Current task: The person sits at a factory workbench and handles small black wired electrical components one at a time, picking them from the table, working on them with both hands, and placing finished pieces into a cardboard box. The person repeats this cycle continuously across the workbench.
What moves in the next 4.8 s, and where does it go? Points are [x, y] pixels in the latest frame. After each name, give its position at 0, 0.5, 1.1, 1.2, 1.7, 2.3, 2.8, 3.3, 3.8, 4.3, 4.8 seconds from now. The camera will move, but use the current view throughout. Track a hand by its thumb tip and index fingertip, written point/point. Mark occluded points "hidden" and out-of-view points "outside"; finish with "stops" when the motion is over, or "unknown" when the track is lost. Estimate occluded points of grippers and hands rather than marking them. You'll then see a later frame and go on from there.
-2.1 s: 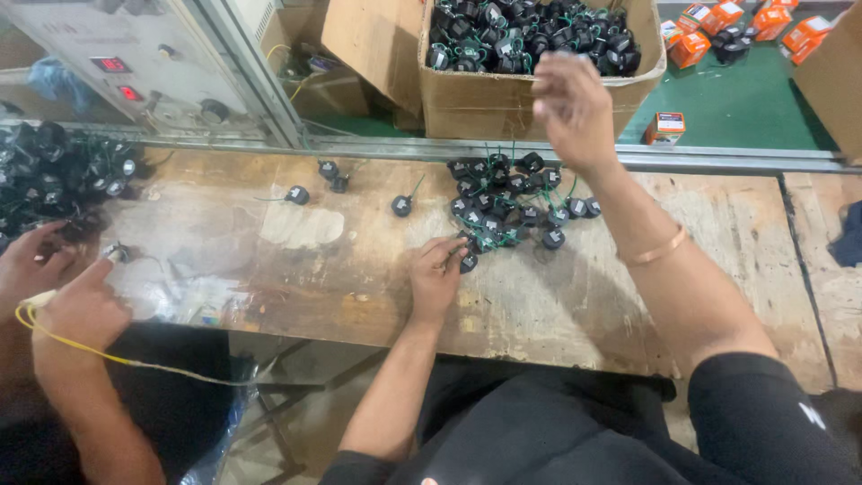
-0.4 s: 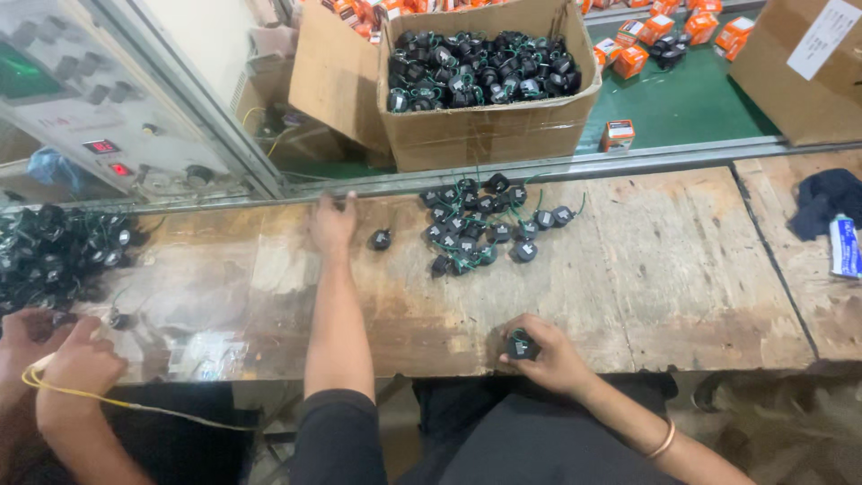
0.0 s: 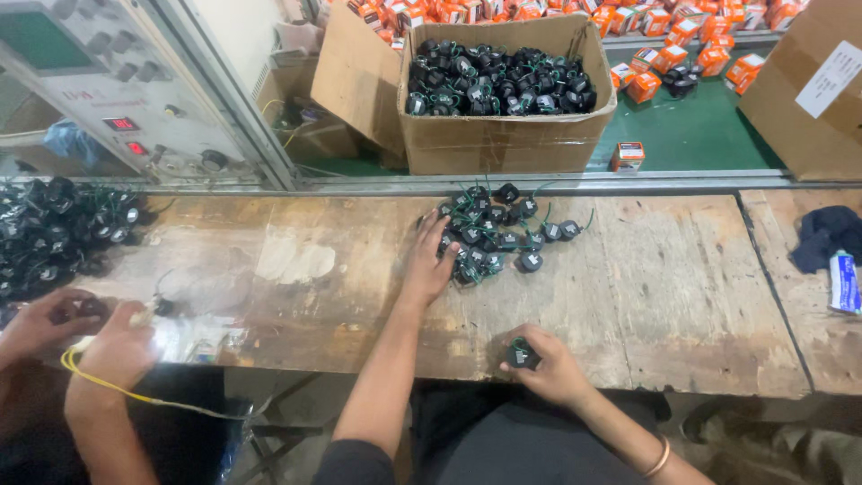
black wired component: hidden [432, 266] [530, 346] [532, 344] [527, 352] [532, 343] hidden hidden hidden hidden hidden
black wired component: hidden hidden [435, 265] [435, 265] [435, 265] [418, 271] [532, 335] [521, 350] [548, 336] [547, 342] [564, 338]
left hand: [463, 240]/[452, 212] [437, 279]/[435, 269] [534, 323]/[541, 316] [517, 332]/[524, 325] [485, 320]/[474, 315] [417, 276]/[411, 261] [530, 329]/[531, 316] [515, 349]/[505, 338] [431, 260]/[423, 250] [435, 222]/[437, 209] [448, 271]/[457, 266]
right hand: [503, 366]/[509, 344] [521, 356]/[516, 317] [513, 359]/[515, 333] [514, 358]/[516, 331] [511, 364]/[515, 342] [519, 347]/[509, 326] [519, 354]/[520, 332] [516, 363]/[515, 337] [521, 347]/[535, 330] [514, 354]/[534, 342] [530, 341]/[534, 305]

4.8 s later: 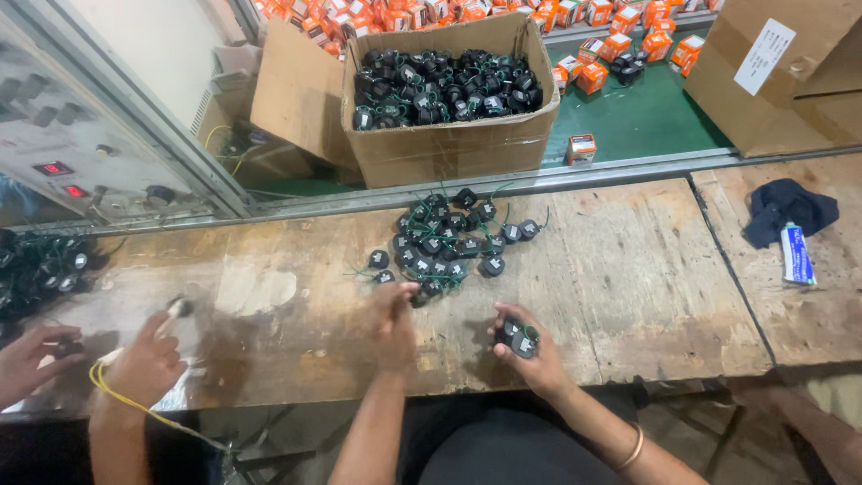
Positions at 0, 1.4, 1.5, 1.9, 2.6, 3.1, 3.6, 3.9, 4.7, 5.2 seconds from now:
black wired component: [525, 345] [556, 308] [563, 280] hidden hidden hidden hidden hidden hidden hidden
black wired component: [418, 298] [526, 317] [530, 294] hidden hidden hidden hidden hidden hidden hidden
black wired component: hidden [410, 289] [410, 289] [410, 289] [393, 298] [471, 338] [481, 338] [478, 346] [498, 368] hidden
black wired component: hidden hidden hidden hidden [416, 286] [416, 286] [416, 286] [416, 286] [412, 288] [481, 354]
left hand: [406, 288]/[413, 283] [391, 300]/[374, 290] [398, 303]/[380, 293] [406, 294]/[389, 280] [403, 293]/[374, 267] [460, 324]/[460, 315] [469, 340]/[465, 330] [479, 331]/[465, 323] [423, 301]/[415, 276] [469, 343]/[471, 331]
right hand: [495, 350]/[497, 311] [548, 311]/[531, 287] [557, 284]/[537, 265] [468, 62]/[478, 31] [483, 343]/[478, 335] [480, 355]/[474, 313] [477, 354]/[474, 331] [475, 358]/[473, 331] [485, 383]/[477, 365] [483, 374]/[476, 332]

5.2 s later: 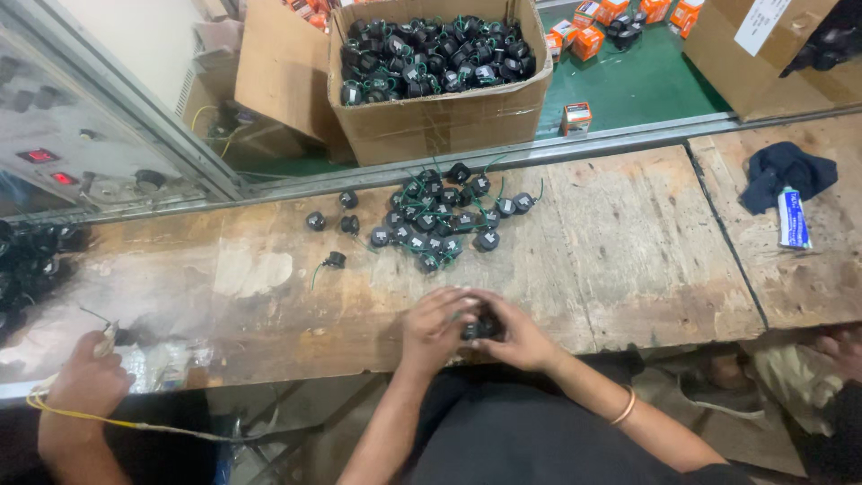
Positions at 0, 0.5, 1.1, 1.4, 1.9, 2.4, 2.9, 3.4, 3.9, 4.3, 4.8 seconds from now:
black wired component: [475, 327] [482, 330] [492, 327] [493, 323] hidden hidden hidden hidden hidden hidden hidden
black wired component: [380, 237] [380, 237] [385, 259] [388, 270] [492, 332] [486, 330] [502, 334] [512, 326] [515, 324] [503, 334] [502, 338]
black wired component: hidden [400, 243] [400, 243] [400, 243] [400, 243] [400, 243] [402, 249] [387, 268] [482, 324] stops
left hand: [463, 317]/[464, 305] [477, 317]/[462, 313] [399, 259]/[389, 250] [402, 272]/[390, 246] [491, 315]/[493, 304] [485, 322]/[474, 322] [416, 249]/[402, 229] [386, 256]/[386, 247] [476, 302]/[480, 299] [461, 294]/[467, 293] [478, 317]/[467, 314]
right hand: [478, 346]/[471, 306] [473, 343]/[475, 320] [482, 336]/[467, 316] [484, 325]/[470, 317] [477, 349]/[472, 316] [480, 346]/[475, 323] [475, 352]/[488, 338] [479, 342]/[480, 324] [482, 334]/[479, 313] [476, 350]/[472, 315] [478, 343]/[478, 315]

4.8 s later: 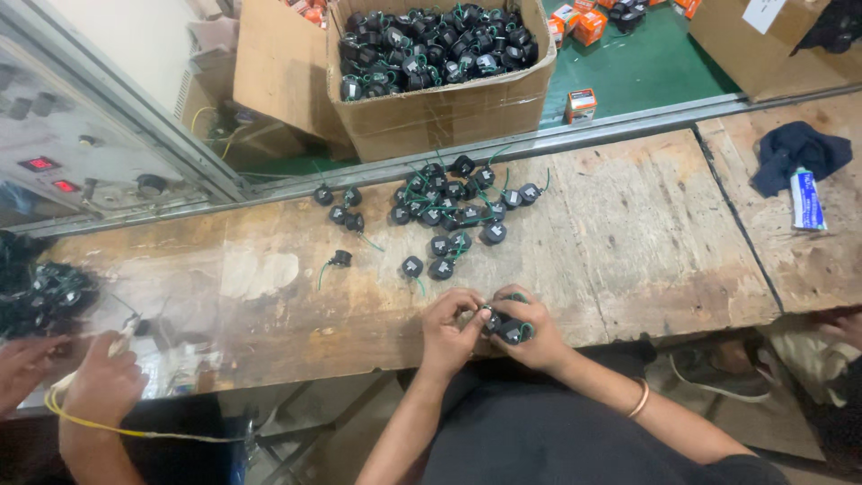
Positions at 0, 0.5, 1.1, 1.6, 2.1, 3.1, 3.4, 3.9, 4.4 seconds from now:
black wired component: [513, 331] [536, 298] [531, 305] [532, 315] hidden hidden hidden hidden hidden
black wired component: [493, 322] [514, 293] [512, 293] [510, 307] hidden hidden hidden hidden hidden
black wired component: [411, 268] [414, 263] [492, 308] [491, 320] [461, 54] hidden hidden hidden hidden
black wired component: [440, 269] [440, 269] [440, 269] [440, 269] [435, 272] [503, 317] [500, 323] [491, 325] hidden
black wired component: [439, 247] [439, 247] [439, 247] [439, 247] [439, 247] [439, 247] [439, 247] [445, 276] [508, 317]
left hand: [488, 311]/[477, 309] [407, 287]/[417, 267] [486, 291]/[489, 279] [482, 307]/[468, 299] [455, 281]/[444, 264] [499, 307]/[497, 299] [506, 309]/[484, 303] [455, 274]/[449, 262] [499, 299]/[499, 288]
right hand: [489, 337]/[488, 310] [518, 309]/[501, 287] [507, 311]/[499, 283] [499, 328]/[496, 295] [463, 32]/[485, 0] [496, 330]/[490, 308] [491, 337]/[490, 309] [495, 337]/[485, 305] [491, 330]/[491, 309]

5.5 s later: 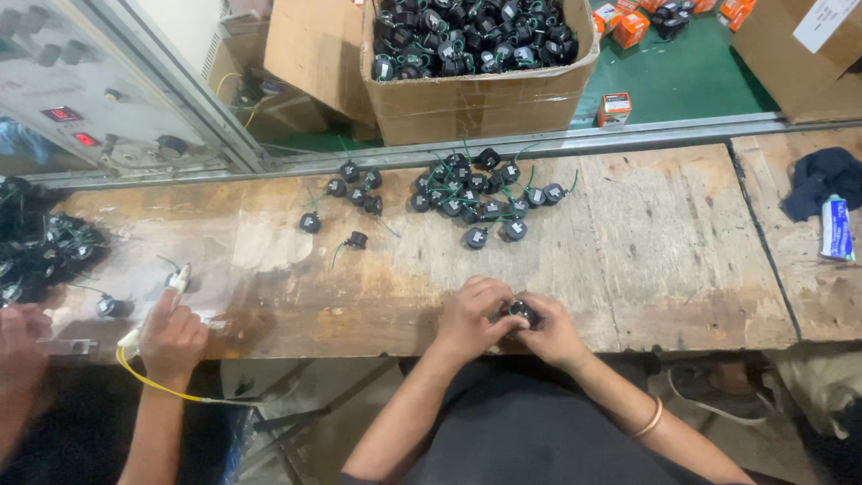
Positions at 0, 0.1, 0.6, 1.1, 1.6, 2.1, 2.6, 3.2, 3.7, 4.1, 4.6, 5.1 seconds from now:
black wired component: [475, 238] [475, 238] [475, 238] [480, 243] [512, 305] [515, 322] [511, 327] [517, 315] [517, 318] [517, 317] [516, 322] [524, 316]
black wired component: [357, 240] [357, 240] [357, 240] [357, 240] [357, 240] [357, 240] [357, 240] [357, 240] [357, 240] [430, 225] hidden hidden
left hand: [526, 323]/[508, 300] [524, 323]/[506, 299] [510, 294]/[499, 282] [498, 269]/[494, 247] [509, 290]/[505, 280] [510, 309]/[511, 289] [511, 313]/[508, 310] [482, 305]/[480, 290] [351, 176]/[305, 167] [455, 214]/[439, 190] [430, 284]/[433, 261] [444, 278]/[446, 265]
right hand: [510, 327]/[509, 304] [511, 328]/[509, 305] [505, 327]/[507, 300] [508, 329]/[498, 311] [506, 326]/[510, 275] [503, 331]/[503, 309] [500, 334]/[504, 314] stops

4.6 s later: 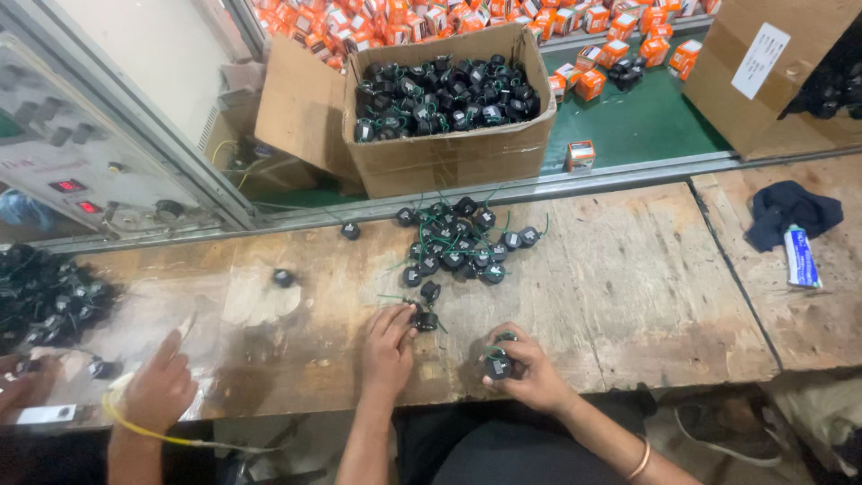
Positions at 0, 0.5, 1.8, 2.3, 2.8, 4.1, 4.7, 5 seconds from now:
black wired component: [498, 365] [505, 359] [516, 365] [520, 371] [535, 349] hidden hidden hidden
black wired component: [424, 321] [432, 318] [492, 358] [498, 356] [513, 342] hidden hidden hidden
black wired component: hidden [415, 309] [415, 309] [415, 309] [415, 309] [417, 321] [495, 352] [492, 362]
left hand: [412, 330]/[413, 307] [425, 323]/[426, 311] [483, 352]/[489, 343] [498, 364]/[485, 354] [396, 330]/[380, 318] [408, 312]/[397, 300] [487, 351]/[483, 347] [488, 349]/[480, 342]
right hand: [485, 383]/[485, 363] [492, 377]/[490, 358] [487, 381]/[485, 336] [489, 386]/[490, 361] [509, 364]/[497, 340] [489, 366]/[483, 318] [493, 373]/[488, 346] [493, 377]/[486, 347]

